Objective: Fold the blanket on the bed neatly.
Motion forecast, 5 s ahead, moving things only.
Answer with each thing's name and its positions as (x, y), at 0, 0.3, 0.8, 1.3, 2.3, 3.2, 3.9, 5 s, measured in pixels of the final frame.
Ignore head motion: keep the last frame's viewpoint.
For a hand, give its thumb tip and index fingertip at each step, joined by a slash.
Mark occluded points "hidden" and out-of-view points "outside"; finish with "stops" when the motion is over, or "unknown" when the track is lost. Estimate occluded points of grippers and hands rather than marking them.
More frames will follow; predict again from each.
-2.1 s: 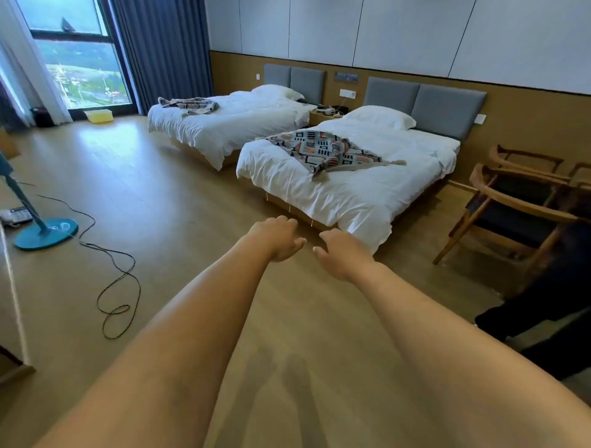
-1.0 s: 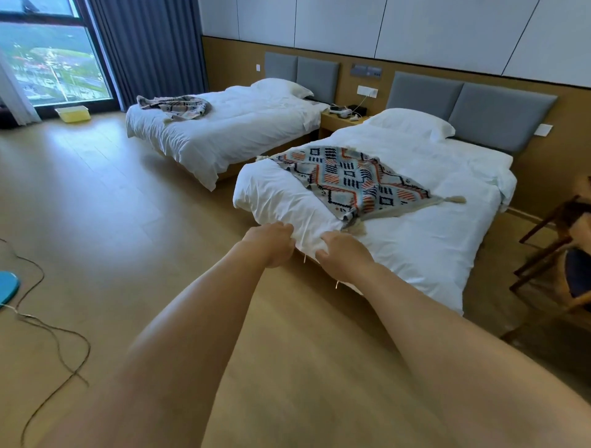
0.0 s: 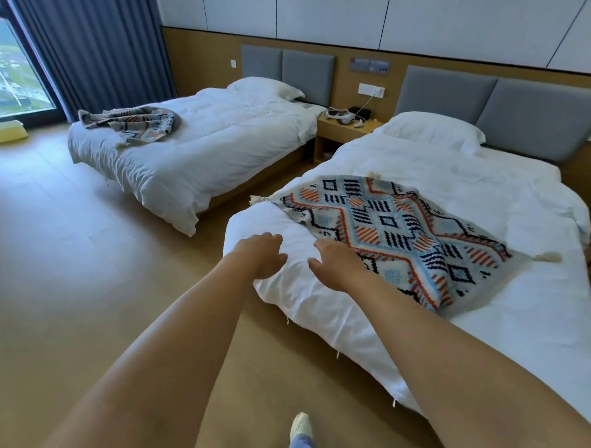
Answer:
patterned knit blanket with tassels: (397, 229) (397, 229) (397, 229) (397, 229) (363, 233) (390, 244) (390, 270) (359, 245)
left hand: (288, 252)/(281, 236) (286, 199)/(279, 191) (270, 193)/(269, 189) (268, 202)/(276, 197) (241, 231)/(252, 225) (309, 188)/(310, 186) (349, 187)/(350, 182) (320, 179)/(318, 175)
right hand: (311, 256)/(317, 245) (305, 202)/(307, 200) (286, 193)/(290, 192) (279, 205)/(282, 205) (264, 234)/(263, 234) (313, 187)/(312, 188) (350, 184)/(353, 184) (325, 176)/(332, 172)

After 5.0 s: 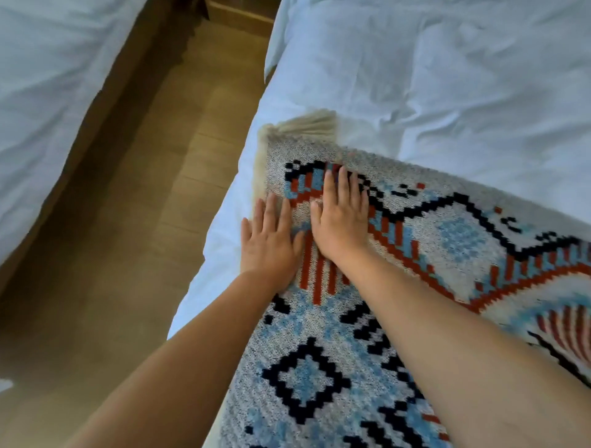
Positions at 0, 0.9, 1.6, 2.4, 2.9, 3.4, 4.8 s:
patterned knit blanket with tassels: (416, 314) outside outside outside outside outside outside
left hand: (302, 226)/(284, 194) outside outside outside outside outside outside
right hand: (313, 198)/(333, 167) outside outside outside outside outside outside

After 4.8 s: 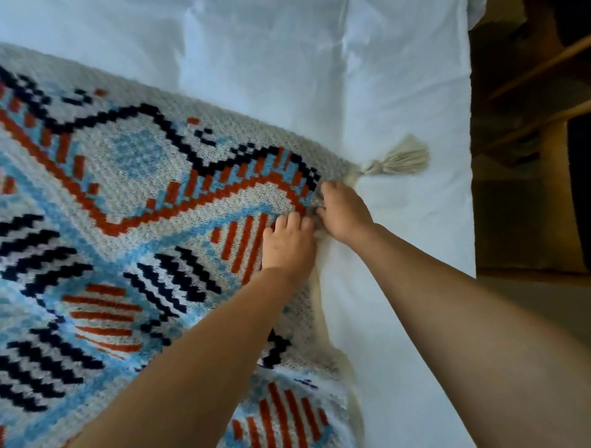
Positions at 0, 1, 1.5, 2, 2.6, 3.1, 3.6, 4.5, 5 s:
patterned knit blanket with tassels: (139, 268) (189, 216) (171, 228) (184, 203) (137, 228) (125, 295) (89, 387) outside outside
left hand: (309, 229)/(306, 217) (242, 56)/(244, 56) (215, 152)/(194, 139) (243, 76)/(213, 35) (297, 172)/(279, 129) (321, 337)/(296, 295) outside outside outside
right hand: (319, 206)/(323, 191) (317, 78)/(322, 87) (300, 137)/(306, 139) (300, 68)/(310, 30) (321, 105)/(347, 74) (309, 276)/(328, 244) (322, 397)/(337, 410) (66, 416)/outside outside

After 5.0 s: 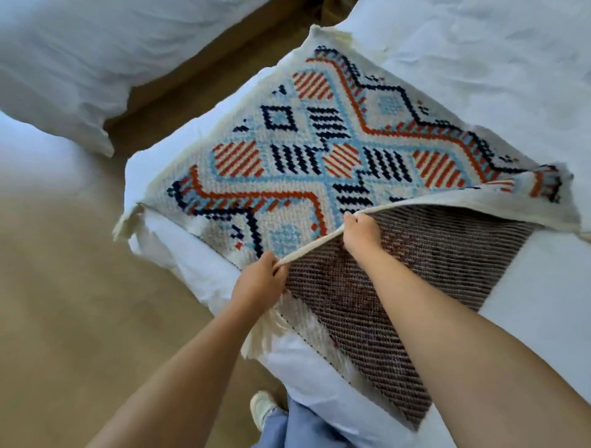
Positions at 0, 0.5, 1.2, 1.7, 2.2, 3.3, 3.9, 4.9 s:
patterned knit blanket with tassels: (356, 199) (305, 151) (242, 139) (278, 141) (281, 134) (327, 132) (333, 130) (329, 102)
left hand: (283, 261)/(276, 273) (179, 191)/(175, 202) (144, 197)/(133, 208) (166, 140)/(174, 141) (201, 92)/(210, 97) (347, 92)/(367, 104) (384, 95)/(394, 101) (303, 32)/(302, 37)
right hand: (348, 213)/(344, 227) (239, 146)/(242, 155) (189, 151)/(192, 162) (198, 135)/(205, 158) (227, 116)/(228, 132) (340, 104)/(348, 120) (343, 109)/(346, 117) (286, 67)/(296, 73)

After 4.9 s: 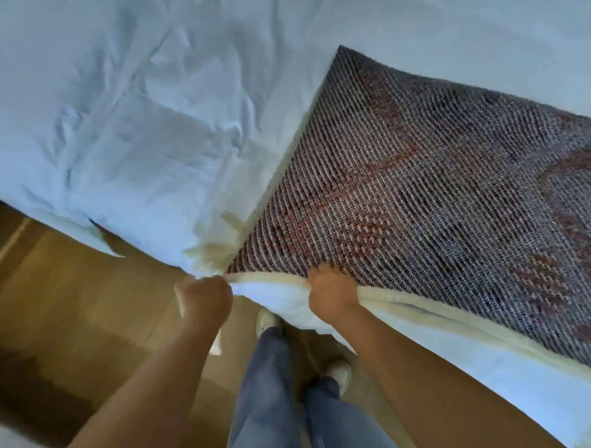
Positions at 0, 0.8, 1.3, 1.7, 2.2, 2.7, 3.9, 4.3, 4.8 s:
patterned knit blanket with tassels: (429, 189) (417, 183) (451, 182) (449, 195) (478, 200) (478, 199) (551, 212) (555, 211) (550, 200)
left hand: (219, 285)/(217, 288) (216, 276)/(207, 281) (316, 244)/(304, 187) (462, 283)/(465, 259) (476, 316)/(479, 296) (418, 311)/(416, 292) outside outside outside
right hand: (317, 287)/(312, 272) (303, 278)/(305, 271) (334, 262)/(340, 262) (487, 305)/(495, 299) (507, 327)/(505, 314) (486, 336)/(485, 314) outside outside outside

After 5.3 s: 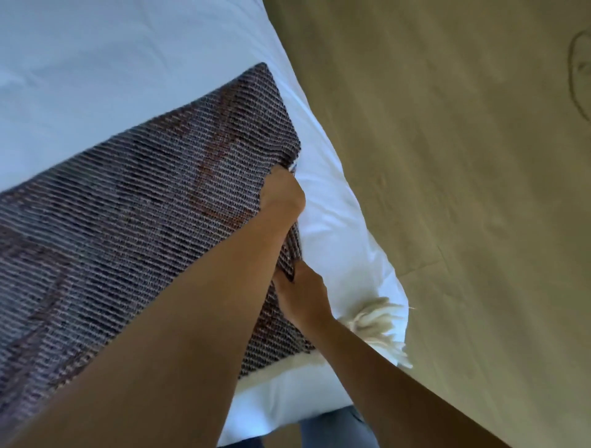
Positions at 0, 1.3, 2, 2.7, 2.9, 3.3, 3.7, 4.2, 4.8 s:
patterned knit blanket with tassels: (157, 240) (18, 327) outside outside (14, 332) (45, 317) (63, 302) (21, 310) (48, 318)
left hand: (285, 188)/(272, 170) outside outside outside outside outside outside (8, 275)/outside (19, 318)/outside
right hand: (273, 264)/(282, 278) outside outside outside outside/(0, 336) outside/(1, 211) (62, 190)/(74, 160) (13, 268)/(21, 235) (84, 296)/(94, 258)

